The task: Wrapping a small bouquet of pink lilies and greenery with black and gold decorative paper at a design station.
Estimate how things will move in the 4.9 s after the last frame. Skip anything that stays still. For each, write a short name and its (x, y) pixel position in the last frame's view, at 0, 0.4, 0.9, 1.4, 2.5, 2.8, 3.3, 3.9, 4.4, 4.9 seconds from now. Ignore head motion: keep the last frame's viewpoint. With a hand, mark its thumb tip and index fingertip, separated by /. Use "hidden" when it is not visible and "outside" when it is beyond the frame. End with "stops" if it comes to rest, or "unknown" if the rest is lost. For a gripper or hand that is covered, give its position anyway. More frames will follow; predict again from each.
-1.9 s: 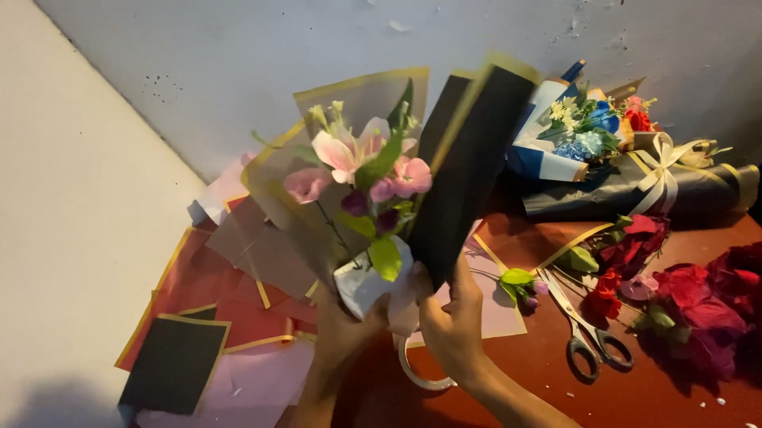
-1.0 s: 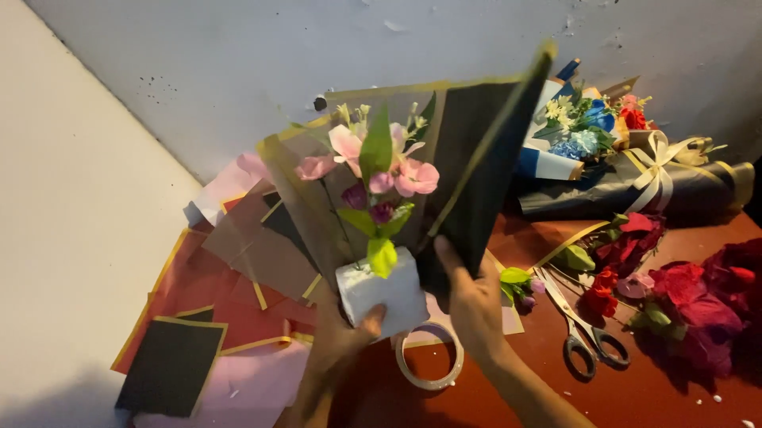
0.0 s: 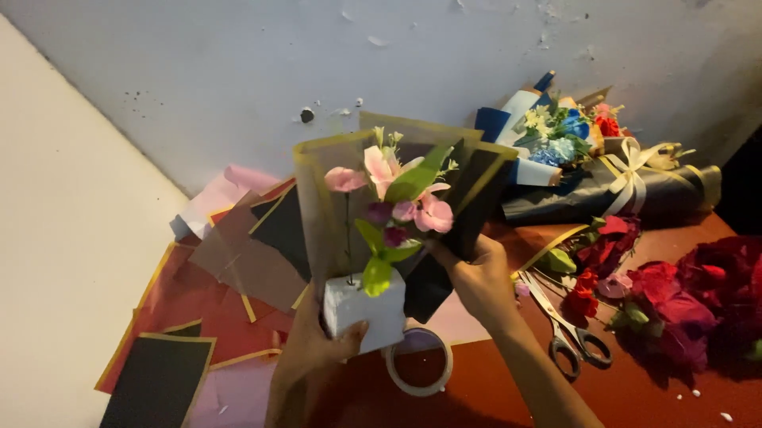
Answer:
pink lily bouquet with white foam base and translucent wrap: (375, 226) (382, 226) (341, 206) (342, 208) (335, 206) (333, 209) (327, 207) (321, 204) (265, 197) (337, 209)
folded black wrapping paper with gold trim: (464, 220) (468, 223) (421, 207) (423, 199) (387, 215) (391, 216) (432, 204) (415, 187) (486, 172) (428, 196)
left hand: (365, 322)/(347, 274) (382, 318)/(361, 264) (365, 304)/(337, 263) (374, 297)/(333, 257) (377, 299)/(341, 263) (384, 297)/(356, 268) (375, 293)/(350, 270) (380, 294)/(355, 269) (346, 274)/(311, 256) (397, 290)/(367, 274)
right hand: (429, 244)/(427, 238) (429, 243)/(431, 243) (414, 261)/(405, 245) (405, 266)/(393, 258) (378, 289)/(390, 295) (404, 281)/(404, 304) (402, 268)/(388, 306) (417, 261)/(408, 263) (461, 241)/(453, 246) (420, 286)/(430, 235)

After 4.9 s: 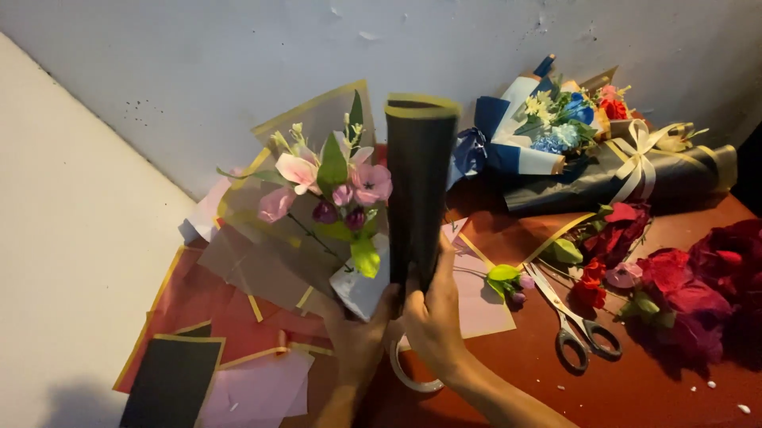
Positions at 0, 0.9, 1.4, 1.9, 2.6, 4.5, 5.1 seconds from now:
folded black wrapping paper with gold trim: (418, 190) (419, 190) (411, 199) (408, 190) (410, 226) (398, 201) (441, 222)
left hand: (392, 286)/(362, 272) (407, 294)/(369, 283) (407, 298)/(372, 281) (401, 309)/(396, 293) (381, 309)/(364, 280) unknown
right hand: (414, 282)/(422, 229) (428, 260)/(419, 233) (439, 265)/(422, 234) (433, 259)/(427, 251) (377, 304)/(387, 240) (387, 269)/(394, 221) (395, 266)/(404, 249)

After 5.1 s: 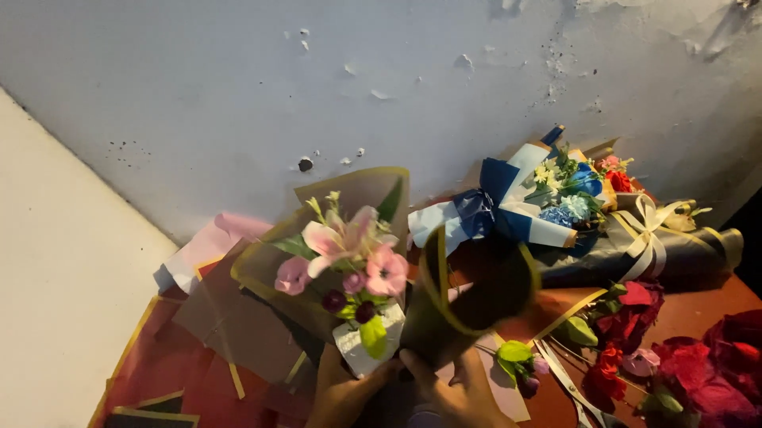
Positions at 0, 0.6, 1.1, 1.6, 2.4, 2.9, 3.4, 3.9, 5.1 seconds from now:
pink lily bouquet with white foam base and translucent wrap: (343, 271) (365, 276) (341, 276) (355, 280) (377, 298) (382, 304) (368, 314) (370, 278) (370, 278)
folded black wrapping paper with gold trim: (458, 303) (490, 301) (499, 318) (464, 310) (489, 303) (474, 305) (474, 305) (450, 303) (446, 307)
left hand: (399, 361)/(378, 332) (411, 367)/(388, 333) (408, 369)/(382, 335) (424, 389)/(397, 350) (420, 392)/(401, 365) (421, 403)/(417, 370) (410, 393)/(405, 357) (405, 394)/(388, 338) (397, 390)/(387, 339)
right hand: (408, 353)/(416, 330) (418, 348)/(427, 332) (437, 356)/(441, 343) (430, 361)/(432, 353) (422, 355)/(427, 319) (398, 371)/(415, 322) (401, 378)/(414, 323) (400, 363)/(403, 339) (395, 369)/(408, 349)

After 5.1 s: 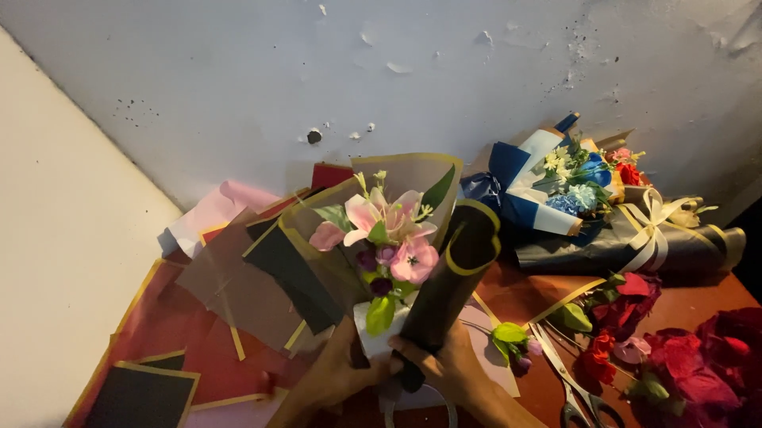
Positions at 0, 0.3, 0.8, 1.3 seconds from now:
pink lily bouquet with white foam base and translucent wrap: (375, 252) (371, 262) (371, 266) (357, 260)
folded black wrapping paper with gold trim: (449, 285) (457, 296) (467, 310) (456, 309)
left hand: (396, 361)/(388, 312) (392, 356)/(384, 319) (398, 362)/(393, 327) (392, 349)/(382, 284)
right hand: (395, 342)/(409, 323) (394, 351)/(398, 333) (394, 368)/(395, 350) (402, 355)/(404, 333)

